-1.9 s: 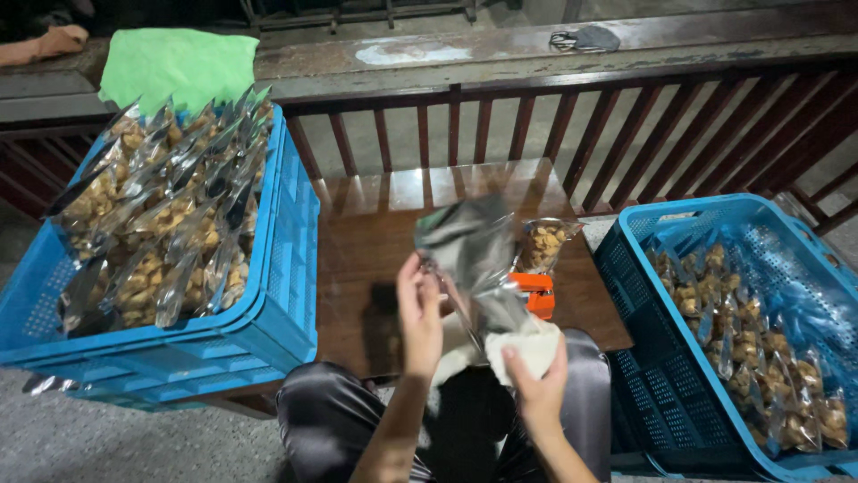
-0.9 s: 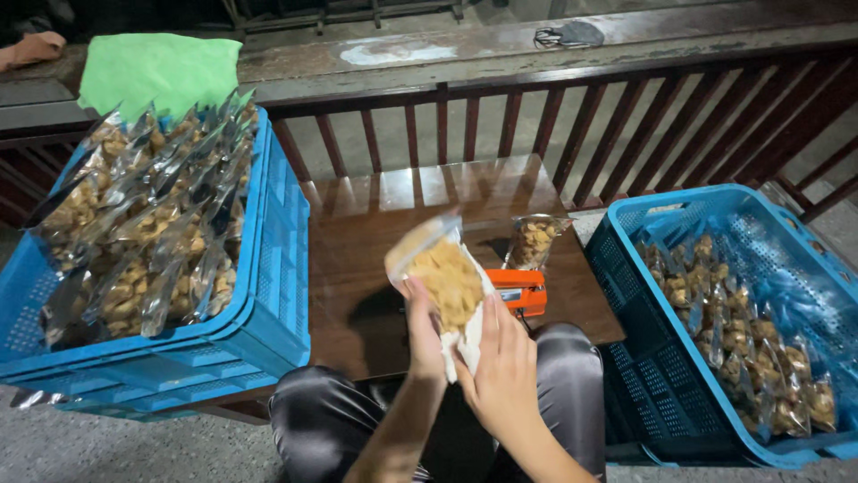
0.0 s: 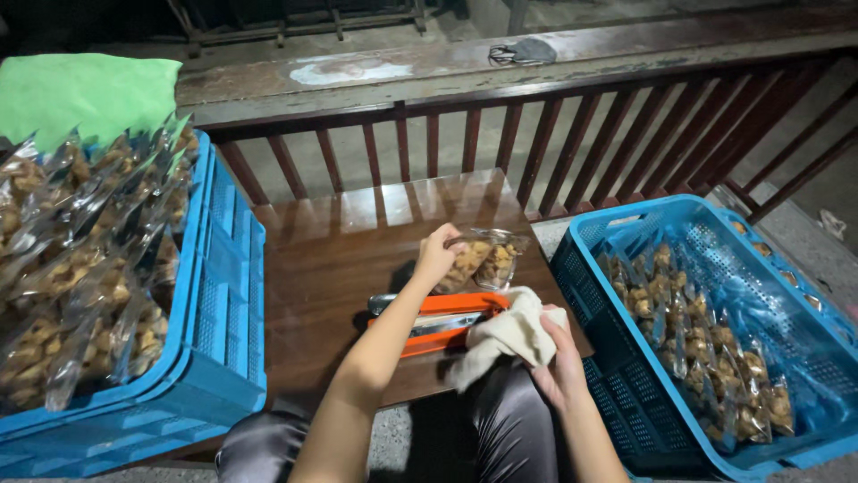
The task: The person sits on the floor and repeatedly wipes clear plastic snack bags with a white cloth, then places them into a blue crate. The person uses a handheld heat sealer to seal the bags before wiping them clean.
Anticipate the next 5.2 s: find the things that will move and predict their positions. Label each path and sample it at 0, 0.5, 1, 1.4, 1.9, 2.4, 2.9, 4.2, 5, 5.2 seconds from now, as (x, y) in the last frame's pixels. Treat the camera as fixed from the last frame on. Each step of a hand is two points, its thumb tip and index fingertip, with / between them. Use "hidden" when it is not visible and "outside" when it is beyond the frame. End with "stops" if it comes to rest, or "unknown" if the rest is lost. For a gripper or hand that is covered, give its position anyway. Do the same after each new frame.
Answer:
white cloth: (507, 335) (495, 338) (452, 345) (413, 358) (369, 368) (329, 384) (303, 378) (537, 368) (530, 401) (533, 409)
clear snack bag with silver back: outside outside outside outside outside outside outside outside (483, 482) outside
left hand: (465, 245)/(459, 238) (458, 268)/(458, 241) (424, 323)/(440, 306) (403, 318)/(422, 301) (111, 332)/(64, 320) outside outside (505, 404)/(502, 390) (475, 387)/(490, 386) (484, 390)/(491, 391)
right hand: (548, 317)/(543, 307) (518, 323)/(508, 315) (490, 329)/(487, 321) (438, 380)/(435, 368) (412, 315)/(373, 308) (332, 334)/(309, 329) (288, 372)/(275, 319) (525, 446)/(534, 403) (534, 416)/(533, 397) (539, 418)/(541, 400)

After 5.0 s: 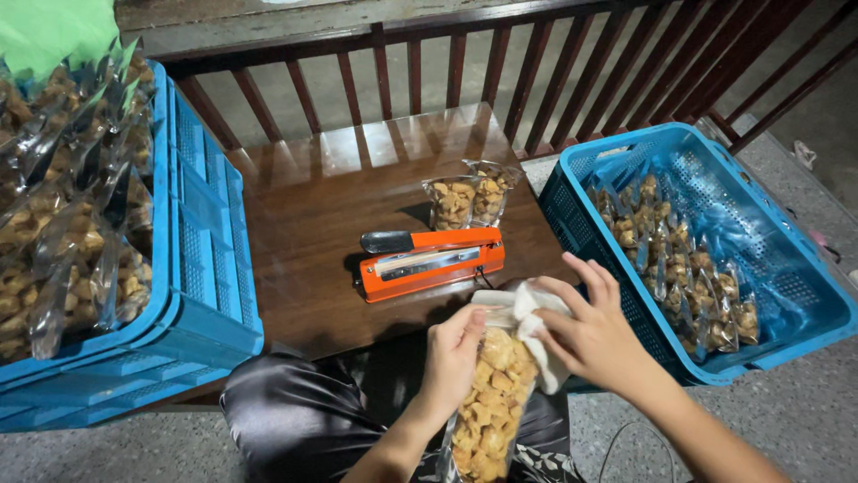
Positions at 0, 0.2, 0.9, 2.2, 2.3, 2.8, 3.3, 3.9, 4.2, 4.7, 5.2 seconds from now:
white cloth: (534, 322) (535, 330) (530, 358) (501, 348) (494, 335) (514, 324) (443, 332) (438, 338) (441, 328) (454, 325) (448, 327)
clear snack bag with silver back: (489, 396) (491, 400) (487, 405) (456, 389) (447, 378) (472, 326) (451, 274) (406, 265) (422, 251) (406, 247) (419, 262)
left hand: (481, 311)/(494, 311) (489, 314)/(495, 315) (481, 314)/(481, 316) (445, 300)/(455, 295) (431, 289)/(443, 286) (425, 233)/(430, 233) (460, 301)/(443, 264) (408, 297)/(432, 275) (407, 270)/(440, 256) (374, 265)/(393, 241) (379, 265)/(401, 238)
right hand: (537, 335)/(536, 318) (541, 338)/(543, 322) (515, 358)/(492, 324) (481, 318)/(474, 295) (492, 317)/(485, 293) (505, 328)/(495, 302) (441, 359)/(446, 301) (439, 266)/(437, 226) (445, 300)/(467, 254) (461, 312)/(464, 271) (457, 374)/(443, 331)

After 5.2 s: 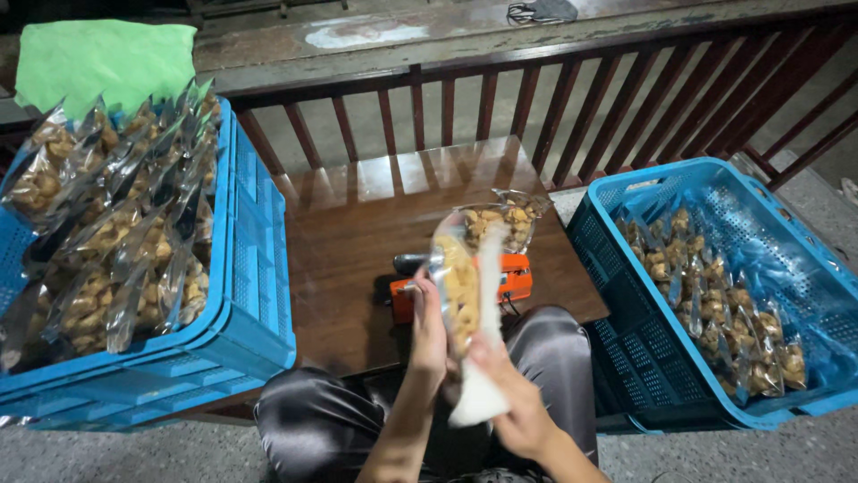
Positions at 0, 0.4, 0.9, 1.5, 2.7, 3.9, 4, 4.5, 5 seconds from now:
white cloth: (483, 349) (492, 373) (483, 368) (498, 286) (454, 292) (371, 284) (376, 275) (511, 338) (541, 357)
clear snack bag with silver back: (456, 284) (460, 289) (451, 277) (458, 222) (441, 237) stops
clear snack bag with silver back: hidden hidden hidden hidden (162, 293) (93, 287) (116, 275) (442, 382) (471, 410)
left hand: (418, 286)/(438, 262) (455, 346)/(462, 298) (418, 279)/(451, 255) (438, 203)/(457, 181) (455, 244)/(450, 238) (125, 306)/(123, 302) (134, 301)/(140, 300) (413, 307)/(414, 300) (477, 317)/(472, 326)
right hand: (491, 397)/(477, 352) (482, 298)/(500, 243) (492, 362)/(502, 307) (487, 216)/(481, 200) (478, 301)/(479, 291) (356, 279)/(350, 269) (364, 273)/(360, 260) (510, 341)/(505, 326) (537, 363)/(533, 350)

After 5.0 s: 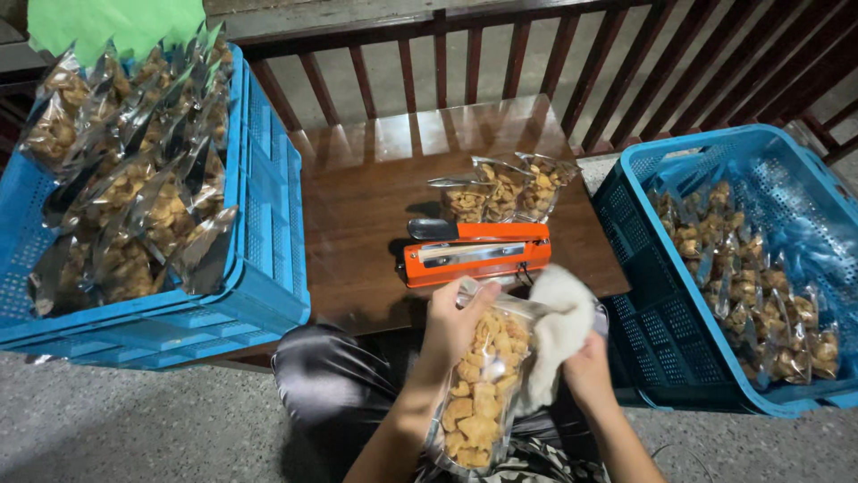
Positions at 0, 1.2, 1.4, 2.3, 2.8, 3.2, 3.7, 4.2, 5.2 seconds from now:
white cloth: (558, 329) (517, 340) (513, 339) (518, 333) (539, 342) (521, 331) (534, 299) (489, 301) (464, 289)
clear snack bag with silver back: (483, 378) (476, 402) (479, 408) (489, 387) (476, 381) (476, 380) (492, 336) (470, 313) (434, 256)
left hand: (495, 287)/(490, 296) (477, 299)/(494, 305) (485, 297)/(497, 288) (489, 314)/(498, 297) (471, 294)/(478, 284) (475, 286)/(478, 284) (445, 249)/(453, 244) (456, 271)/(459, 244) (436, 273)/(450, 267)
right hand: (553, 334)/(550, 321) (517, 329)/(511, 307) (509, 331)/(501, 302) (515, 311)/(518, 286) (541, 325)/(541, 304) (517, 310)/(515, 287) (530, 317)/(513, 290) (506, 338)/(489, 298) (455, 319)/(485, 266)

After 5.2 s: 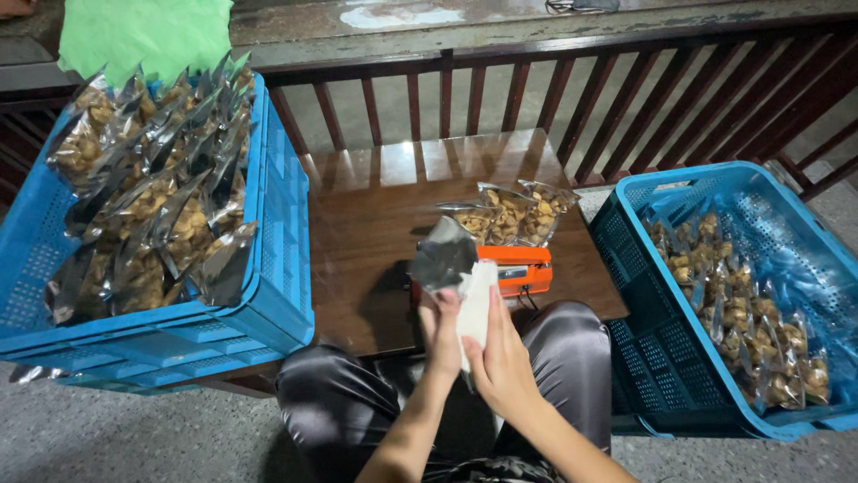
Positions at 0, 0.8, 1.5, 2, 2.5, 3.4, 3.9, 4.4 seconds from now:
white cloth: (476, 309) (504, 374) (488, 259) (478, 258) (483, 262) (469, 282) (482, 257) (456, 248)
clear snack bag with silver back: (449, 275) (409, 264) (432, 198) (431, 238) (439, 235) (444, 237) (434, 230) (434, 230)
clear snack bag with silver back: (223, 266) (223, 266) (223, 266) (223, 266) (223, 266) (223, 266) (223, 266) (190, 273)
left hand: (448, 293)/(460, 288) (388, 274)/(398, 259) (424, 209)/(384, 163) (407, 229)/(405, 211) (420, 229)/(414, 210) (430, 245)/(431, 239) (355, 230)/(354, 216) (165, 293)/(167, 267)
right hand: (468, 338)/(497, 287) (502, 328)/(505, 318) (460, 201)/(452, 176) (441, 233)/(433, 210) (469, 228)/(459, 211) (473, 237)/(464, 219) (482, 238)/(487, 218) (489, 244)/(496, 221)

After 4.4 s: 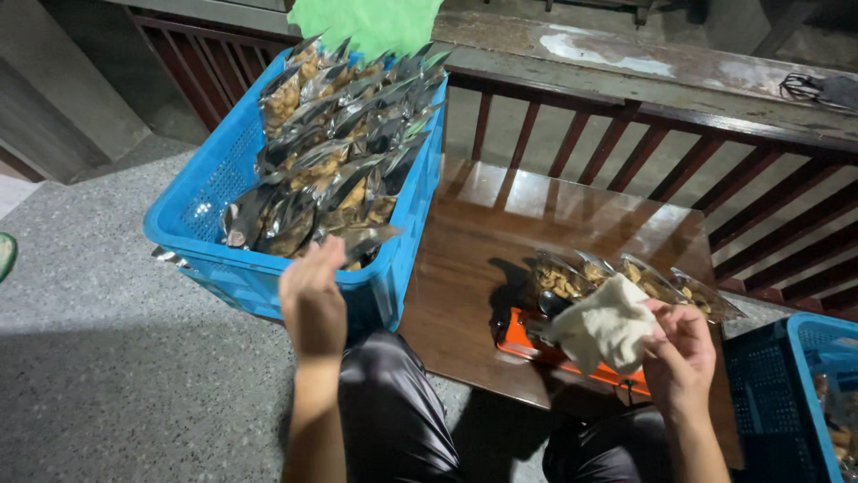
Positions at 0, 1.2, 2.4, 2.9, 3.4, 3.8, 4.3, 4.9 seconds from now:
white cloth: (606, 326) (722, 388) outside outside (648, 462) (634, 462) (643, 461) (698, 444)
clear snack bag with silver back: (351, 248) (636, 470) (565, 477) outside outside outside outside (590, 418)
left hand: (328, 260)/(339, 238) (672, 415)/(674, 410) (606, 391)/(600, 390) (623, 433)/(616, 411) (621, 422)/(632, 415) (621, 420)/(636, 403) (641, 406)/(662, 404) (615, 373)/(631, 364)
right hand: (648, 340)/(670, 320) (706, 408)/(790, 359) outside/(675, 460) outside/(665, 461) (636, 465)/(638, 437) (636, 466)/(632, 435) (645, 458)/(658, 421) (701, 418)/(742, 392)

